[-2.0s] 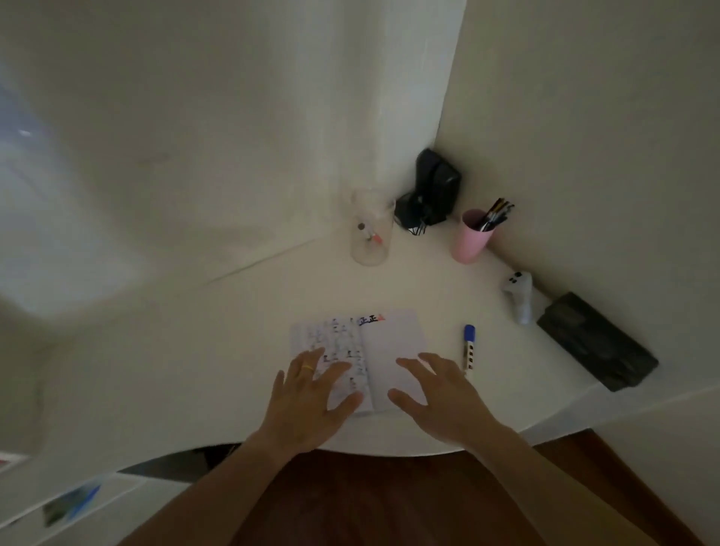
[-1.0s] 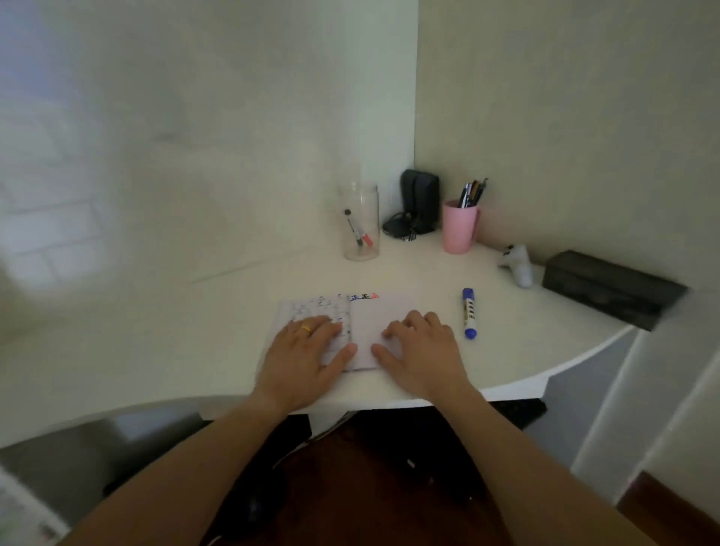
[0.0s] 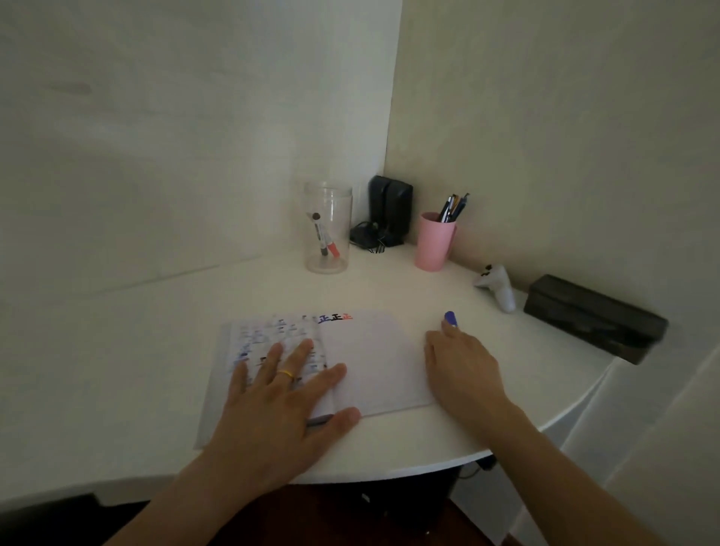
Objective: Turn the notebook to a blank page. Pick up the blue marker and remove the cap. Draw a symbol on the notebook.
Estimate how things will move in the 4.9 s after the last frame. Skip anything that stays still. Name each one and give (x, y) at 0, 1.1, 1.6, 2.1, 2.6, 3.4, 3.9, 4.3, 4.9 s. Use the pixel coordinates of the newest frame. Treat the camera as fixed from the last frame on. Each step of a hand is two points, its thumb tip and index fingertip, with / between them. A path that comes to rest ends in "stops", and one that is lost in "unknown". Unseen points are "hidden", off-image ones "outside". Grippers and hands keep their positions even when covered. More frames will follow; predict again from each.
white marker with blue end: (453, 332) (368, 268) (365, 269) (368, 266) (403, 265) (386, 289) stops
blue marker cap: (450, 319) (339, 293) (335, 290) (340, 284) (333, 293) (312, 298) stops
left hand: (353, 413)/(341, 358) (342, 303)/(326, 271) (341, 283)/(327, 299) (340, 279)/(328, 297) (326, 274)/(312, 300) (336, 331)/(320, 304) stops
right hand: (438, 349)/(436, 352) (360, 265)/(352, 271) (341, 266)/(336, 288) (345, 263)/(338, 282) (384, 254)/(376, 271) (359, 299)/(360, 302) (360, 301)/(362, 305) stops

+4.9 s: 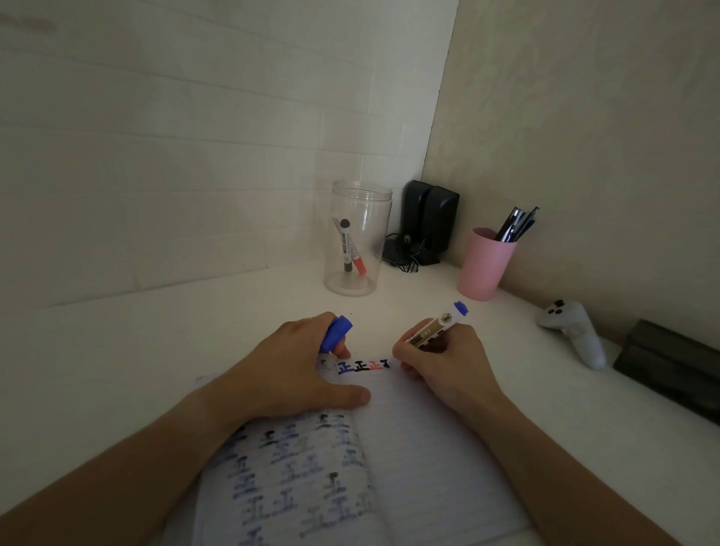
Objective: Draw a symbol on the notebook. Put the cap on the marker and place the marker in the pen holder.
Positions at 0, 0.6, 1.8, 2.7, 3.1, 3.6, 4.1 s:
white marker with blue end: (431, 331) (437, 325) (411, 318) (400, 332) (390, 321) (416, 215) (363, 198)
blue marker cap: (335, 333) (335, 334) (334, 315) (343, 323) (341, 316) (371, 199) (360, 236)
left hand: (372, 394)/(348, 349) (373, 393)/(348, 349) (335, 322)/(344, 306) (341, 312)/(343, 329) (341, 324)/(344, 312) (323, 311)/(307, 286) (305, 298)/(292, 285)
right hand: (398, 348)/(400, 354) (401, 342)/(411, 354) (401, 323)/(395, 314) (395, 336)/(384, 319) (398, 323)/(397, 301) (436, 235)/(457, 218) (381, 179)/(373, 168)

